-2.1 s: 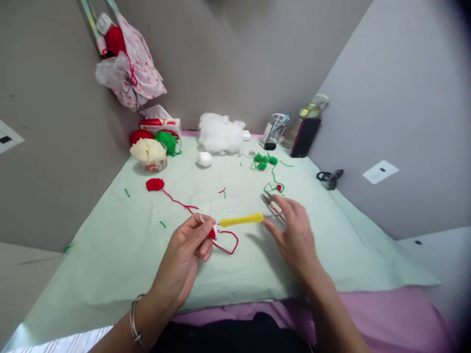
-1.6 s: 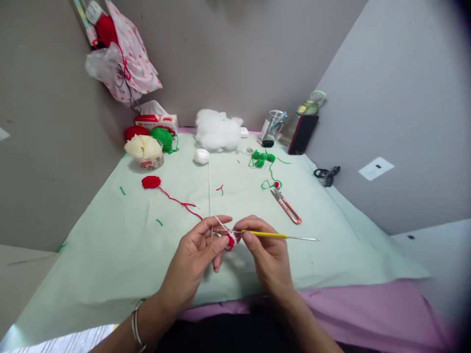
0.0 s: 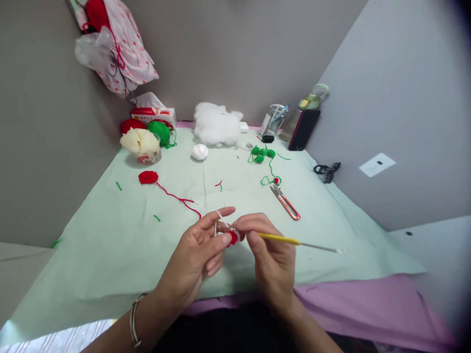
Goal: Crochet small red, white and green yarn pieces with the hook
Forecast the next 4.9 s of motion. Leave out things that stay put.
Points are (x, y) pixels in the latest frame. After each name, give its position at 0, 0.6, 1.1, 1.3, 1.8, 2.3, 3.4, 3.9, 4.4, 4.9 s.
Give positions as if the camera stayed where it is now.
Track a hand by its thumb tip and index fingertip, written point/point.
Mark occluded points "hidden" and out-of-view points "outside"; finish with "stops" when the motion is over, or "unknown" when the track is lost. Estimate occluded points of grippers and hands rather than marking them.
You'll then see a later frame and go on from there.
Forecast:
yellow-handled crochet hook: (280, 239) (277, 233) (279, 265) (281, 257) (267, 267) (281, 221) (280, 235) (282, 232) (273, 261) (274, 251)
right hand: (252, 230)/(239, 231) (250, 225)/(239, 227) (244, 245)/(231, 237) (248, 238)/(235, 232) (244, 237)/(232, 231) (260, 221)/(248, 225) (253, 229)/(241, 231) (256, 226)/(245, 227) (245, 241)/(231, 236) (240, 235)/(229, 229)

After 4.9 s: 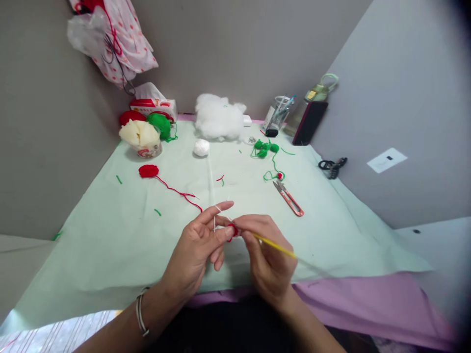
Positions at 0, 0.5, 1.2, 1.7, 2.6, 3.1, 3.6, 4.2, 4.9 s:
yellow-handled crochet hook: (277, 247) (282, 224) (297, 232) (298, 232) (299, 234) (296, 234) (253, 268) (283, 219) (297, 234)
small red and white crochet piece: (234, 230) (232, 229) (227, 225) (226, 225) (231, 228) (230, 233) (226, 233) (232, 231) (228, 226)
right hand: (241, 231)/(230, 224) (253, 218)/(242, 220) (259, 226)/(245, 225) (258, 225)/(246, 221) (260, 227)/(246, 225) (267, 227)/(253, 228) (240, 234)/(229, 226) (260, 218)/(246, 221) (260, 227)/(246, 226)

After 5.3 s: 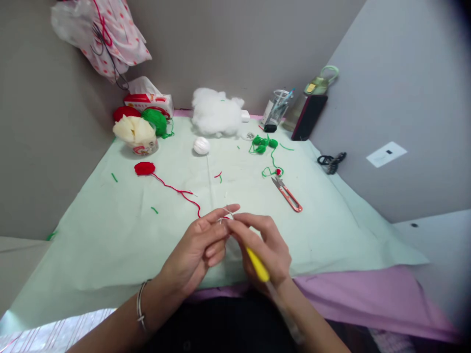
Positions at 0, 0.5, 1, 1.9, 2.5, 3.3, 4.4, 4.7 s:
yellow-handled crochet hook: (258, 265) (282, 211) (301, 230) (286, 216) (274, 263) (278, 229) (263, 259) (283, 223)
right hand: (243, 231)/(232, 221) (263, 213)/(249, 218) (261, 224)/(246, 222) (262, 216)/(248, 218) (245, 234)/(232, 225) (252, 218)/(241, 218) (241, 231)/(232, 222) (258, 219)/(246, 220)

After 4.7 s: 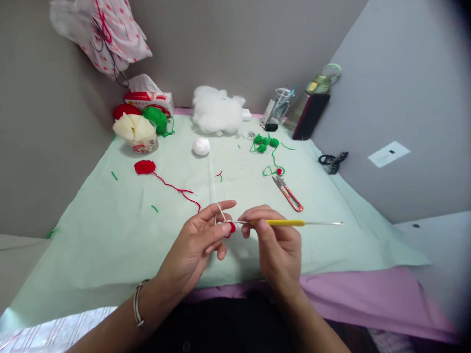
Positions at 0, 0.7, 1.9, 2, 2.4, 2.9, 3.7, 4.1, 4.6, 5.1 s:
yellow-handled crochet hook: (284, 223) (289, 230) (286, 244) (295, 243) (297, 236) (286, 220) (294, 225) (277, 248) (286, 215) (266, 264)
left hand: (236, 222)/(236, 203) (232, 219)/(233, 202) (237, 219)/(238, 212) (235, 218)/(236, 212) (236, 220)/(235, 219) (242, 224)/(233, 196) (235, 221)/(235, 204) (236, 219)/(238, 206) (237, 224)/(237, 208) (234, 220)/(236, 203)
right hand: (259, 219)/(247, 219) (260, 220)/(249, 220) (256, 230)/(244, 224) (260, 230)/(248, 227) (268, 226)/(254, 222) (267, 217)/(253, 220) (263, 224)/(248, 223) (250, 229)/(239, 221) (264, 216)/(249, 219) (246, 234)/(231, 229)

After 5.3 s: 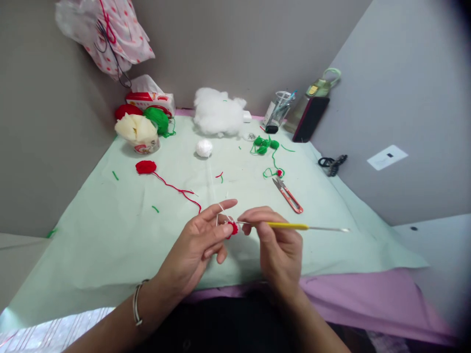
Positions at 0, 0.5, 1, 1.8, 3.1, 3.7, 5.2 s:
yellow-handled crochet hook: (286, 226) (291, 221) (292, 224) (258, 269) (280, 254) (299, 233) (292, 255)
left hand: (237, 221)/(237, 201) (234, 218)/(236, 207) (238, 226)/(237, 210) (240, 223)/(241, 207) (237, 222)/(239, 206) (235, 219)/(238, 209) (234, 225)/(234, 212)
right hand: (260, 220)/(246, 222) (261, 218)/(249, 218) (262, 223)/(248, 223) (245, 235)/(236, 225) (251, 233)/(239, 228) (261, 226)/(252, 219) (254, 239)/(242, 233)

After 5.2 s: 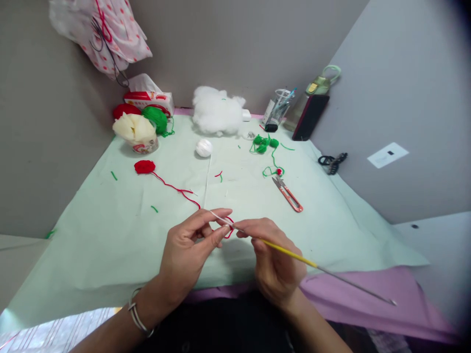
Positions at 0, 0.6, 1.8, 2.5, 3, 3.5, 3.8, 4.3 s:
yellow-handled crochet hook: (290, 254) (277, 250) (293, 214) (266, 267) (278, 223) (301, 232) (300, 232) (296, 234)
small red and white crochet piece: (230, 228) (231, 229) (233, 239) (233, 229) (233, 226) (232, 226) (232, 227) (229, 231)
left hand: (232, 224)/(232, 211) (230, 226)/(231, 210) (249, 238)/(249, 208) (239, 218)/(236, 199) (239, 218)/(231, 194) (236, 218)/(230, 195) (236, 220)/(229, 196) (233, 230)/(224, 188)
right hand: (253, 238)/(240, 232) (246, 236)/(231, 233) (274, 214)/(262, 220) (245, 234)/(237, 223) (253, 218)/(243, 217) (269, 224)/(257, 223) (266, 224)/(253, 225) (262, 229)/(248, 231)

